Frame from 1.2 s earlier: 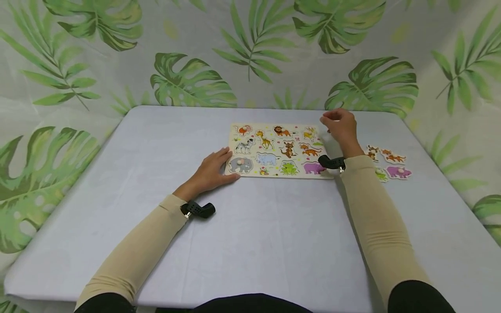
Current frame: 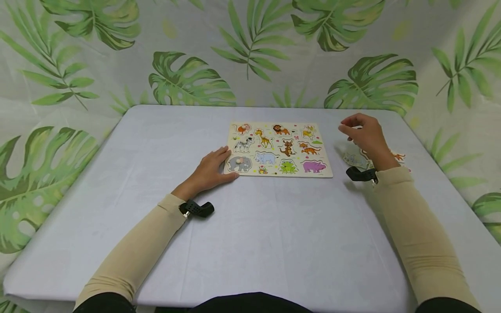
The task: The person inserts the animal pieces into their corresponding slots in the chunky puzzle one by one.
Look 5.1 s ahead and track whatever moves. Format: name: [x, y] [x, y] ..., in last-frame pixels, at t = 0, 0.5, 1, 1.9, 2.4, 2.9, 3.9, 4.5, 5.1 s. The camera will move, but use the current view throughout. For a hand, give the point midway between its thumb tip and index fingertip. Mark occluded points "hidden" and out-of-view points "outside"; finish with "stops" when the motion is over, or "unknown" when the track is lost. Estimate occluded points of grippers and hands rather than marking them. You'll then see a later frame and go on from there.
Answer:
right hand: [343, 126] [353, 130] [364, 132] [369, 141] [370, 145] [371, 147] [370, 149] [370, 148] [368, 143]

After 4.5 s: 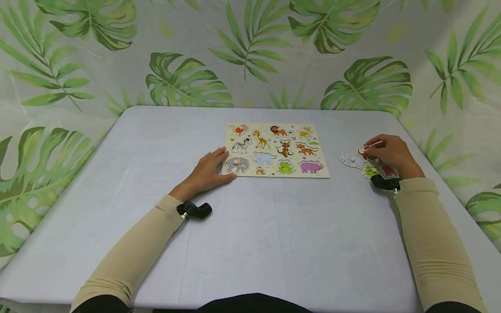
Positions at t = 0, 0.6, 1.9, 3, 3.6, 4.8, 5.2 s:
brown kangaroo puzzle piece: [365, 154] [362, 150] [352, 147] [339, 148] [336, 148] [315, 142] [307, 141]
right hand: [366, 148] [364, 144] [354, 142] [341, 144] [339, 144] [321, 137] [314, 136]

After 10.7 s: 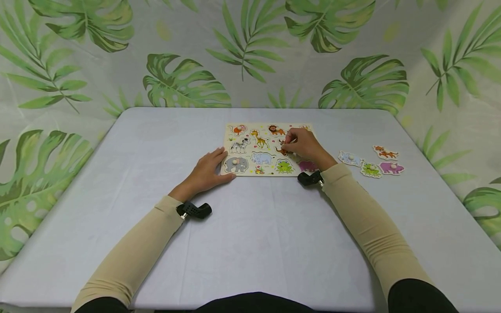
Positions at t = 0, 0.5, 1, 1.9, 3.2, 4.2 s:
right hand: [289, 145] [289, 144] [291, 142] [301, 134] [335, 143] [348, 149]

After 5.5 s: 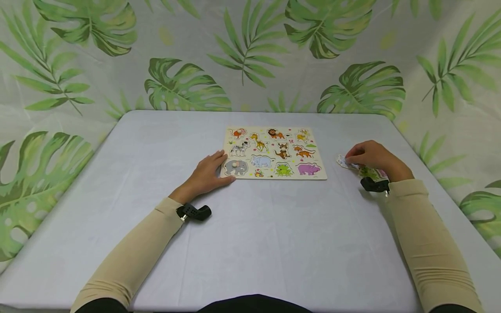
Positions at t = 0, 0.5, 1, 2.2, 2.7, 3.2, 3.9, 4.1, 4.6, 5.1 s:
light blue rhino puzzle piece: [347, 163] [347, 162] [345, 161] [328, 160] [322, 160] [317, 160] [308, 160] [304, 160] [285, 158] [270, 156]
right hand: [348, 160] [348, 161] [347, 159] [330, 158] [324, 158] [319, 159] [311, 160] [307, 159] [288, 157] [275, 156]

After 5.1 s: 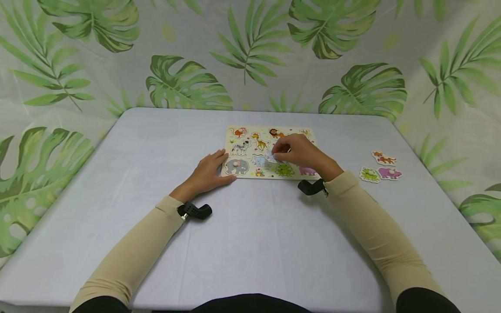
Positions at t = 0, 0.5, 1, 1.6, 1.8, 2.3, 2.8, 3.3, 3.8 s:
light blue rhino puzzle piece: [272, 156] [263, 153] [260, 152] [260, 154] [260, 155] [261, 159] stops
right hand: [276, 156] [267, 153] [263, 152] [264, 153] [264, 155] [264, 158] stops

